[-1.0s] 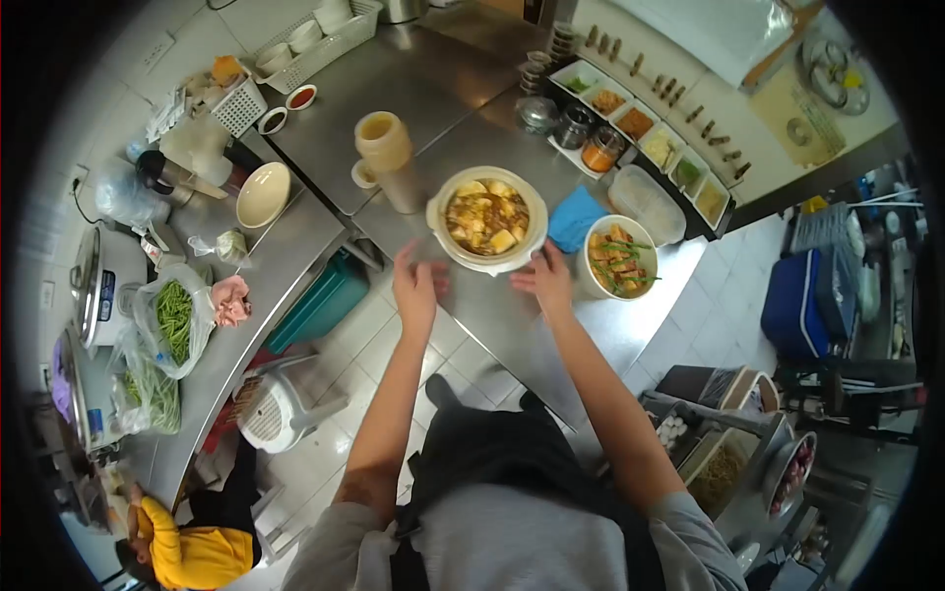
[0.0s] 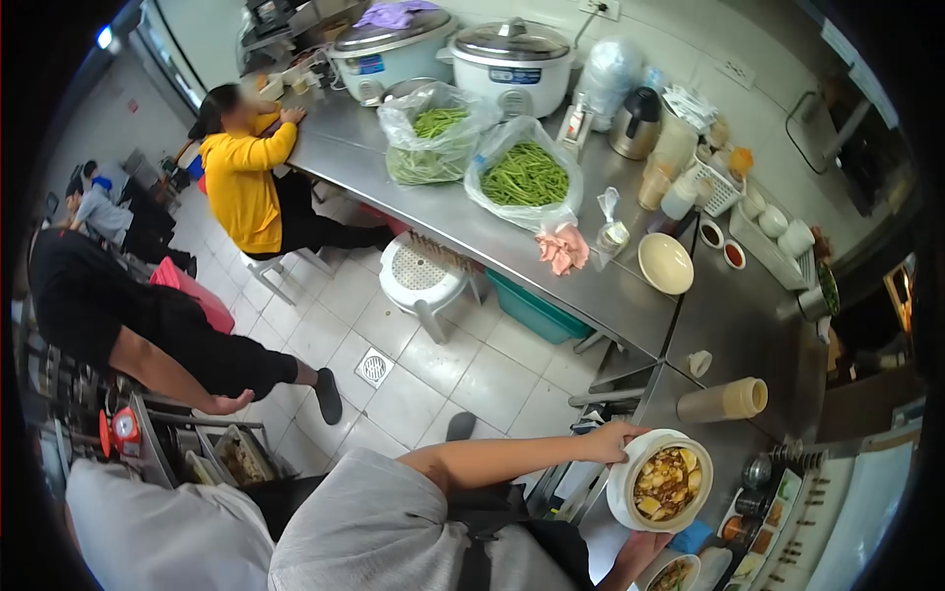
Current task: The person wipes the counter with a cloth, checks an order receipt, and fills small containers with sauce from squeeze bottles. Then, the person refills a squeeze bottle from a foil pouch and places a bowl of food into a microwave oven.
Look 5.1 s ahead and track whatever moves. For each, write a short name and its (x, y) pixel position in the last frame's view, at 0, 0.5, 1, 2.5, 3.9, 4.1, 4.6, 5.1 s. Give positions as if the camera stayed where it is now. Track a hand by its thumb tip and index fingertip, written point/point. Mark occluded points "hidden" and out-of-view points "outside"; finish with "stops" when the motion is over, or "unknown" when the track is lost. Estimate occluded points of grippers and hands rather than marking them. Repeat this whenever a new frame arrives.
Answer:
beige clay bowl of tofu on a white plate: (663, 482) (498, 360) (303, 198) (321, 41) (291, 8) (290, 8) (259, 14) hidden
black microwave door: hidden hidden (189, 53) (245, 21) (225, 45) (226, 44) (246, 23) (258, 15)
left hand: (621, 462)/(652, 433) (414, 359)/(439, 315) (255, 219)/(272, 197) (260, 35)/(241, 25) (219, 58)/(208, 53) (222, 56)/(211, 51) (250, 34)/(242, 29) (288, 14)/(286, 14)
right hand: (658, 520)/(681, 510) (528, 410)/(554, 385) (334, 206)/(337, 203) (323, 31)/(326, 33) (294, 7)/(299, 2) (291, 6)/(293, 2) (238, 44)/(244, 35) (283, 68)/(298, 66)

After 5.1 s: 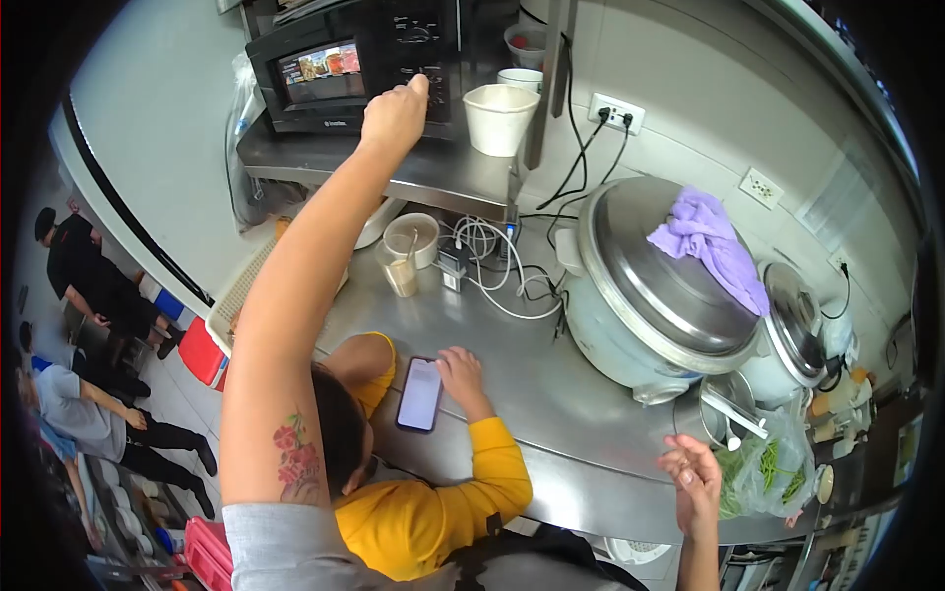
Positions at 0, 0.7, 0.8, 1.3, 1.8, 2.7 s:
left hand: (417, 97)/(410, 94) (750, 556)/(746, 541) outside (797, 574)/(803, 561) (824, 529)/(833, 516) (841, 551)/(852, 537)
right hand: (679, 474)/(676, 437) outside outside outside outside unknown

